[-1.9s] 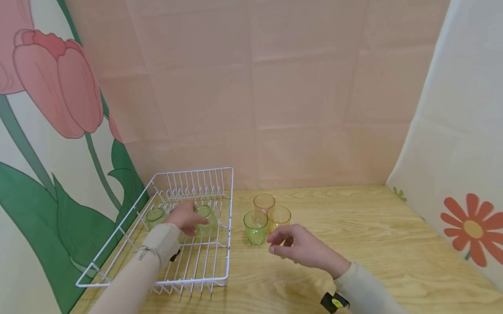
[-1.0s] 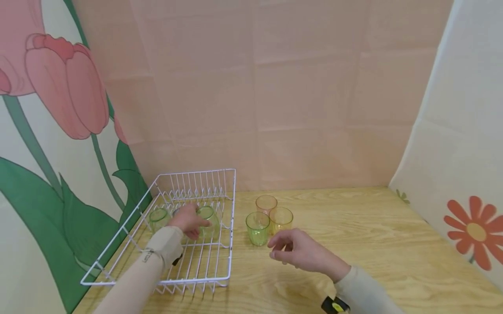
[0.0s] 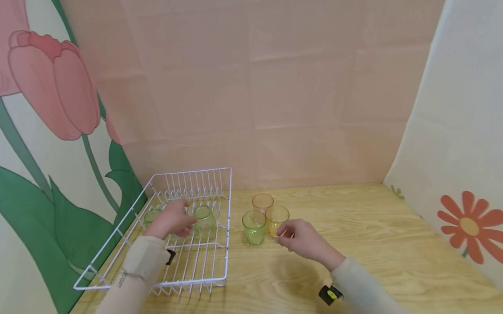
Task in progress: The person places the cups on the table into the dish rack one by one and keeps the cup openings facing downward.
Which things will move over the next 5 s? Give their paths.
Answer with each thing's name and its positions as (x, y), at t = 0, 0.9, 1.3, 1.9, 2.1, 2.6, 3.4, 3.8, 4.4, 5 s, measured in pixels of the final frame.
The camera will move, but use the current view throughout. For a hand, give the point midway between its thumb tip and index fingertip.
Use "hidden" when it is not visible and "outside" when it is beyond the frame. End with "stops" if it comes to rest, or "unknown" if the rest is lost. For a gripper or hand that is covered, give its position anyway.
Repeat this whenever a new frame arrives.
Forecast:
yellow transparent cup: (277, 219) (277, 219) (277, 222) (280, 219) (279, 217) (271, 219) (265, 226) (267, 226) (272, 231) (269, 233)
left hand: (205, 213) (265, 245) (271, 242) (258, 218) (260, 217) (263, 213) (269, 218) (271, 220) (277, 222) (272, 219)
right hand: (289, 238) (301, 214) (300, 217) (304, 215) (302, 213) (295, 214) (290, 221) (290, 213) (290, 213) (287, 215)

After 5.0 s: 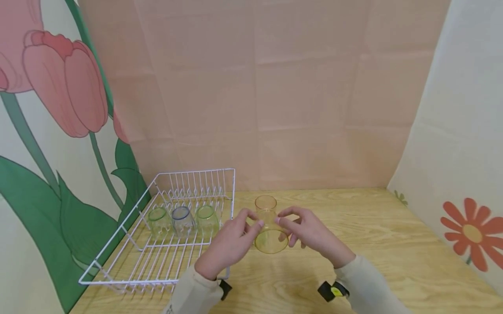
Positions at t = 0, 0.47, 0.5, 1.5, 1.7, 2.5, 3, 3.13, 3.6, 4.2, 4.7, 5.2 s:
yellow transparent cup: (271, 234) (269, 231) (269, 231) (268, 232) (267, 234) (266, 238) (264, 238) (264, 238) (259, 239) (212, 226) (169, 225) (155, 234)
left hand: (275, 221) (274, 225) (274, 225) (274, 227) (273, 226) (274, 232) (277, 231) (277, 232) (271, 235) (223, 221) (180, 225) (163, 235)
right hand: (289, 217) (287, 221) (287, 221) (285, 226) (285, 226) (282, 234) (280, 238) stops

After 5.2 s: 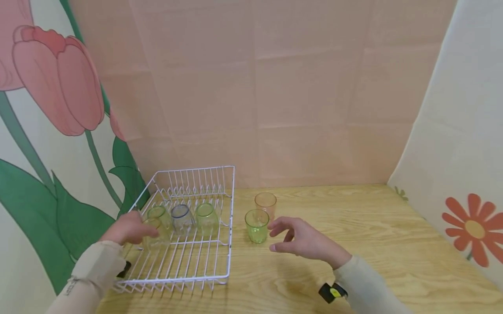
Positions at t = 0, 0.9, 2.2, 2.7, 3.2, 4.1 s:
yellow transparent cup: (154, 233) (148, 238) stops
left hand: (163, 234) (159, 240) (215, 222) (252, 225) (253, 221) (267, 217)
right hand: (282, 238) (281, 240) (280, 217) (278, 219) (281, 224) (287, 224)

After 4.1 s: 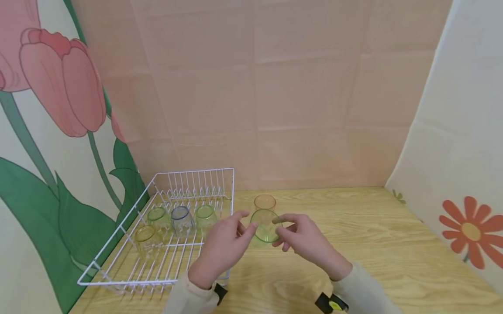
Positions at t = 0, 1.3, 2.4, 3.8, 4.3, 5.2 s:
green transparent cup: (264, 228) (269, 237) (264, 234) (265, 237) (265, 235) (249, 237)
left hand: (267, 218) (274, 224) (269, 227) (276, 230) (276, 232) (261, 235)
right hand: (287, 225) (290, 218) (285, 222) (281, 230) (279, 241) (275, 249)

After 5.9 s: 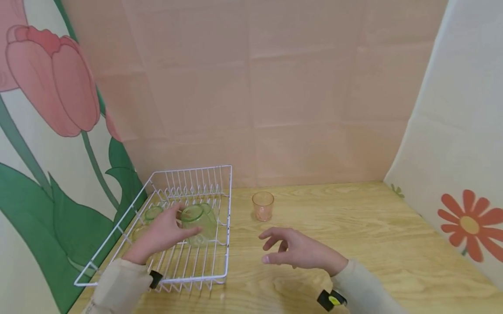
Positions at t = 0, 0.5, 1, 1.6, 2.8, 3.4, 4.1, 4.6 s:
green transparent cup: (196, 224) (182, 230) (179, 240) (175, 240) stops
left hand: (207, 218) (193, 231) (189, 240) (185, 238) (217, 236) (256, 242) (266, 232) (256, 214)
right hand: (274, 248) (275, 245) (276, 241) (277, 240) (287, 207) (286, 200) (288, 205) (291, 209)

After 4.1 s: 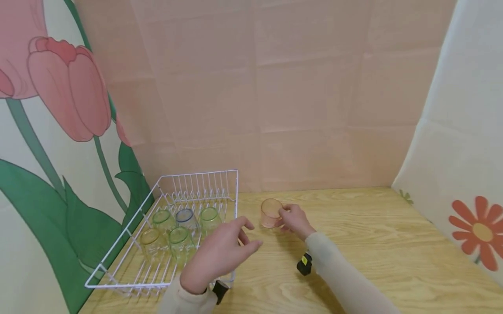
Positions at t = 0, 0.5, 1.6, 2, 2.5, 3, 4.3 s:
pink transparent cup: (271, 214) (274, 217) (269, 226) (272, 227) (273, 232) (272, 233) (269, 234)
left hand: (271, 236) (262, 218) (273, 220) (274, 221) (275, 228) (278, 229) (275, 231)
right hand: (294, 210) (297, 213) (294, 223) (295, 215) (296, 213) (293, 217) (287, 227)

